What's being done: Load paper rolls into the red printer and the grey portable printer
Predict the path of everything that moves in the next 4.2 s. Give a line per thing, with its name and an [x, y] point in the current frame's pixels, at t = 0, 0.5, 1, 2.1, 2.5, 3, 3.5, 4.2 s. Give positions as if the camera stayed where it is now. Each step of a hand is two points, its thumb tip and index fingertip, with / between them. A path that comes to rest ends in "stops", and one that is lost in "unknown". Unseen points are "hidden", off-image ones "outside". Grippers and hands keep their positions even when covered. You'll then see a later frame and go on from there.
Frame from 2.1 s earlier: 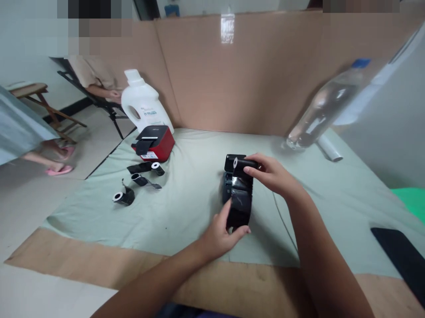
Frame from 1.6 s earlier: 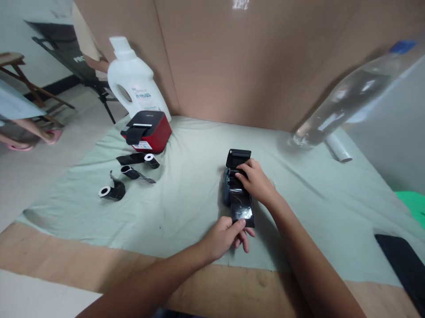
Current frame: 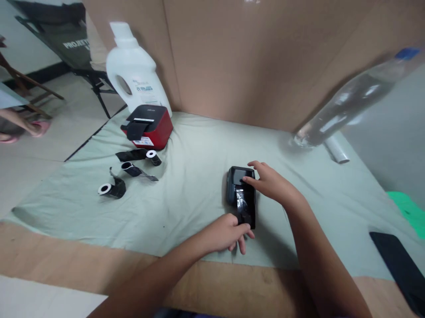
grey portable printer: [239, 186] [238, 183] [241, 184] [322, 169] [320, 167] [327, 173] stops
red printer with black lid: [149, 127] [149, 127] [149, 127] [149, 127] [149, 127] [149, 127] [153, 123] [242, 193]
left hand: [250, 228]/[254, 240] [252, 246]/[247, 261] [248, 251]/[249, 262] [262, 273]/[270, 243] [256, 276]/[266, 254] [110, 121]/[109, 118] [138, 118]/[143, 115] [223, 198]/[221, 179]
right hand: [245, 177]/[247, 167] [226, 188]/[245, 166] [233, 193]/[236, 174] [314, 174]/[326, 160] [309, 169]/[323, 157] [190, 148]/[190, 135] [146, 132]/[164, 110] [237, 221]/[248, 193]

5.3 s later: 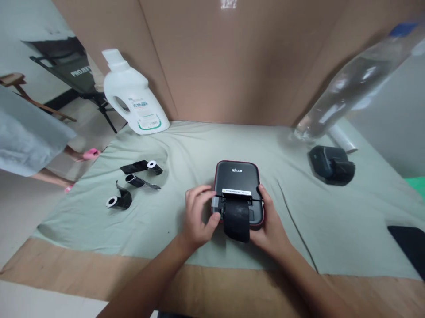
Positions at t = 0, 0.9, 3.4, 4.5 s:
red printer with black lid: [238, 194] [237, 184] [231, 177] [233, 182]
black paper roll with long matte tail: hidden [240, 197] [153, 152] [153, 152]
black paper roll with white core: [154, 168] [154, 168] [153, 166] [249, 198]
left hand: [217, 210]/[216, 196] [224, 226]/[233, 212] [207, 194]/[211, 195] [231, 241]/[229, 226]
right hand: [239, 223]/[259, 185] [267, 192]/[262, 164] [154, 174]/[153, 168] [246, 206]/[235, 190]

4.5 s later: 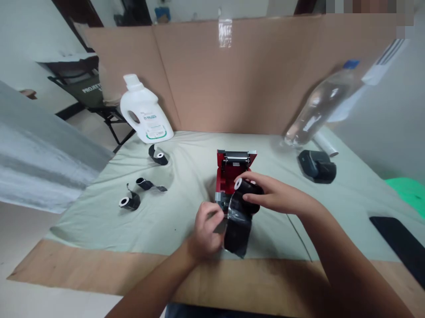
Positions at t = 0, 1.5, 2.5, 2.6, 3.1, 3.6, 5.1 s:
red printer with black lid: [234, 178] [236, 187] stops
black paper roll with long matte tail: [160, 158] [160, 158] [157, 150] [160, 158] [144, 190] [140, 202] [139, 202]
black paper roll with white core: [247, 190] [238, 209] hidden hidden hidden hidden hidden
left hand: [233, 227]/[232, 213] [234, 218]/[242, 218] [177, 163]/[176, 156] [166, 159]/[166, 155] [141, 187]/[141, 184] [142, 197]/[139, 197] [220, 188]/[217, 180]
right hand: [245, 196]/[235, 184] [250, 183]/[254, 166] [250, 186]/[253, 168] [250, 186]/[252, 168] [250, 187]/[252, 168] [250, 187]/[251, 168] [253, 190]/[253, 173]

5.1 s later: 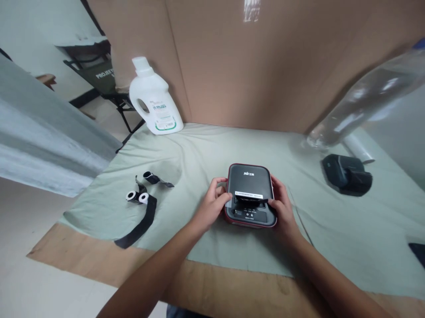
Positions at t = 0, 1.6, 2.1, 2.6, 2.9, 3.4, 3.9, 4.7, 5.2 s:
grey portable printer: [346, 175] [346, 175] [345, 175] [345, 176] [278, 181] [249, 188] [251, 189] stops
red printer with black lid: [250, 195] [162, 142] stops
left hand: [231, 193]/[228, 183] [143, 135]/[148, 135] [232, 252]/[246, 231] [226, 258]/[244, 236] [227, 257]/[244, 237] [227, 260]/[243, 238] [231, 192]/[238, 178] stops
right hand: [269, 199]/[270, 178] [164, 156]/[174, 133] [349, 163]/[370, 163] [327, 165]/[346, 160] [266, 175]/[282, 166] [238, 185]/[256, 170] [265, 178]/[262, 167] [271, 179]/[269, 166] [268, 179]/[268, 166]

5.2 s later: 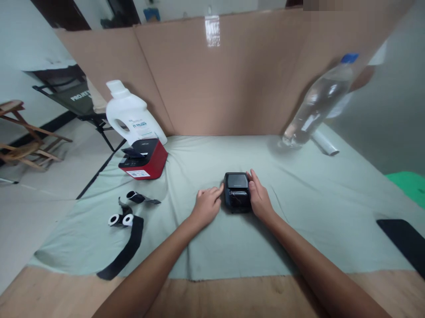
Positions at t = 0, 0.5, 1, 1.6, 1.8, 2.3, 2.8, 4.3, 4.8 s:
glossy black paper roll: hidden hidden hidden [237, 184] [237, 184] [238, 184] [238, 183] [235, 172] [141, 216]
left hand: [218, 197]/[225, 185] [220, 188]/[229, 177] [222, 188]/[228, 178] [226, 181]/[226, 166] [227, 177]/[227, 165] [234, 180]/[236, 180] [236, 184]/[235, 181] [233, 170]/[236, 167] [149, 218]/[149, 211]

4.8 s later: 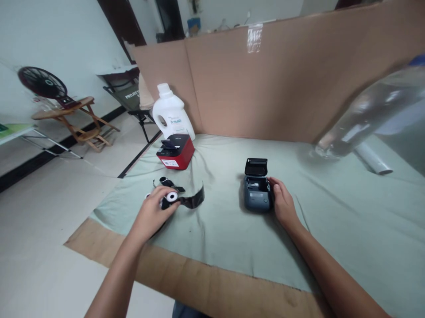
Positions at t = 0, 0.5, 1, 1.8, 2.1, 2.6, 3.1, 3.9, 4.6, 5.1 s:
grey portable printer: [257, 188] [258, 189] [258, 189] [259, 182] [259, 182] [259, 182] [258, 186] [254, 190] [274, 197] [386, 192]
black paper roll with long matte tail: [161, 200] [160, 200] [160, 200] [244, 203] [259, 178] [260, 179] [257, 192] [260, 211] hidden hidden
left hand: [178, 201]/[178, 195] [172, 196]/[177, 189] [163, 204]/[154, 198] [246, 207]/[245, 196] [266, 220]/[253, 200] [263, 214]/[256, 215] [265, 212]/[260, 220] [266, 236]/[263, 246] [257, 191]/[249, 180] [350, 179]/[331, 174]
right hand: [275, 185]/[268, 179] [275, 184]/[268, 179] [274, 185]/[267, 179] [246, 206]/[240, 204] [262, 181]/[259, 177] [263, 181]/[256, 178] [260, 170]/[262, 159] [258, 188]/[259, 178] [262, 222]/[268, 187] [355, 190]/[367, 176]

